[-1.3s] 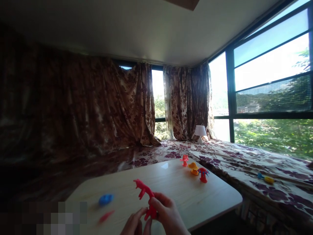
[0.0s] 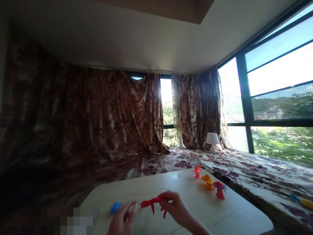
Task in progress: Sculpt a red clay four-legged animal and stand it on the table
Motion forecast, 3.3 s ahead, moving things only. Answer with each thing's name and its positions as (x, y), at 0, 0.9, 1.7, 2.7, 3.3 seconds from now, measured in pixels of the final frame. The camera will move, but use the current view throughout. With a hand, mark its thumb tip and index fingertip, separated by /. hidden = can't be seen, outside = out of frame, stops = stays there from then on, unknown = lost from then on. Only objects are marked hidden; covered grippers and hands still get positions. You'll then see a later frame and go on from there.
red clay four-legged animal: (155, 201) (161, 203) (160, 208) stops
left hand: (137, 205)/(137, 203) (155, 204)/(155, 210) (150, 208)/(149, 206) (135, 223)/(139, 223) (150, 223)/(149, 213)
right hand: (158, 202)/(156, 202) (165, 206)/(160, 207) (173, 199)/(172, 194) (164, 208)/(163, 204) (164, 209)/(159, 208)

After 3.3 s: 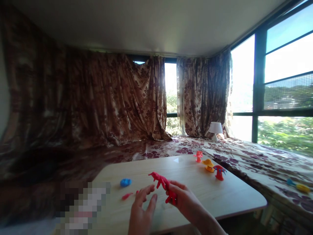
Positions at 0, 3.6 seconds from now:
red clay four-legged animal: (165, 184) (158, 207)
left hand: (155, 194)/(154, 187) (158, 200)/(162, 198)
right hand: (168, 184)/(163, 184) (164, 199)/(162, 200)

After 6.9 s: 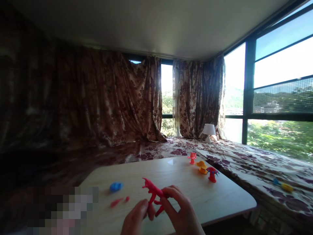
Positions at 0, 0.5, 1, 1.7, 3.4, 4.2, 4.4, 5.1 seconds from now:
red clay four-legged animal: (157, 193) (153, 193) (167, 181) (157, 184) (155, 188) (157, 189) (154, 189) (154, 189)
right hand: (162, 197)/(159, 198) (158, 200)/(157, 204) (168, 182)/(165, 185) (157, 182)/(158, 184) (164, 184)/(164, 182) (161, 187)/(161, 186) (161, 186)/(162, 186) (170, 179)/(169, 178)

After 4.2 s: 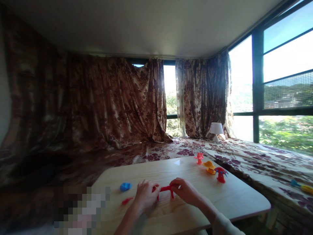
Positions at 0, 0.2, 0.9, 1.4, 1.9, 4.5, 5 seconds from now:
red clay four-legged animal: (165, 189) (162, 189) (162, 189) (162, 189) (162, 189) (160, 197) (162, 194)
left hand: (161, 187)/(158, 188) (152, 183)/(152, 183) (134, 192)/(138, 192) stops
right hand: (169, 187)/(169, 186) (169, 186)/(170, 186) (177, 179)/(177, 179) (177, 180)/(176, 178) (176, 179)/(175, 177) (162, 192)/(153, 194) (162, 189)/(156, 191)

